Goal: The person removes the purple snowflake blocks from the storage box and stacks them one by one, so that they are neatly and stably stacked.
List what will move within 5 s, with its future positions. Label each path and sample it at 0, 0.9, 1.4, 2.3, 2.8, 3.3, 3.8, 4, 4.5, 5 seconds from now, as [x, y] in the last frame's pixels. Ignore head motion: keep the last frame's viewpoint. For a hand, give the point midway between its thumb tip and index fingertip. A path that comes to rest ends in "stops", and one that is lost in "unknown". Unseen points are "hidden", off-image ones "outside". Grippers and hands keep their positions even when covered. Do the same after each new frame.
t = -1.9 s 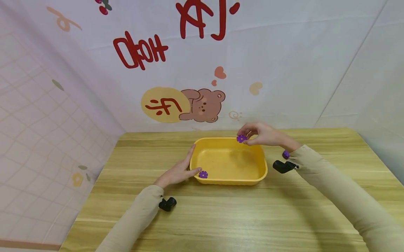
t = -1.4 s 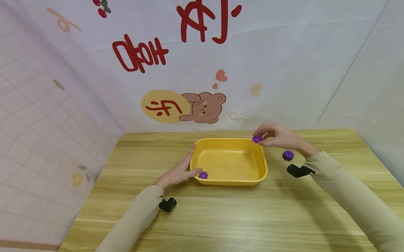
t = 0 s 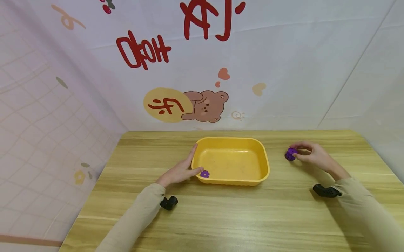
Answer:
right hand: [294, 153] [295, 154] [295, 154] [271, 142] [251, 140] [225, 149] [211, 164] [209, 168] [206, 175] [205, 174]

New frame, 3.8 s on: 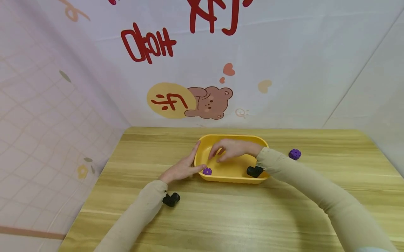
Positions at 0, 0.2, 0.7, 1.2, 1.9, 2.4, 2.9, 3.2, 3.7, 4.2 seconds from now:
purple snowflake block: [207, 172] [207, 172] [207, 172] [207, 172] [208, 171] [208, 169] [210, 167] [210, 166] [208, 163] [208, 155]
right hand: [214, 161] [212, 166] [208, 172] [208, 171] [208, 171] [209, 170] [210, 170] [210, 169] [209, 167] [209, 156]

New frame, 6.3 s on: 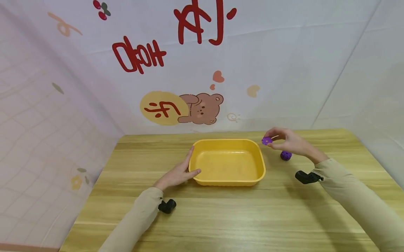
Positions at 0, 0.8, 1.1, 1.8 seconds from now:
purple snowflake block: [267, 141] [283, 149] [288, 151] [287, 153]
right hand: [268, 143] [284, 150] [290, 151] [290, 153]

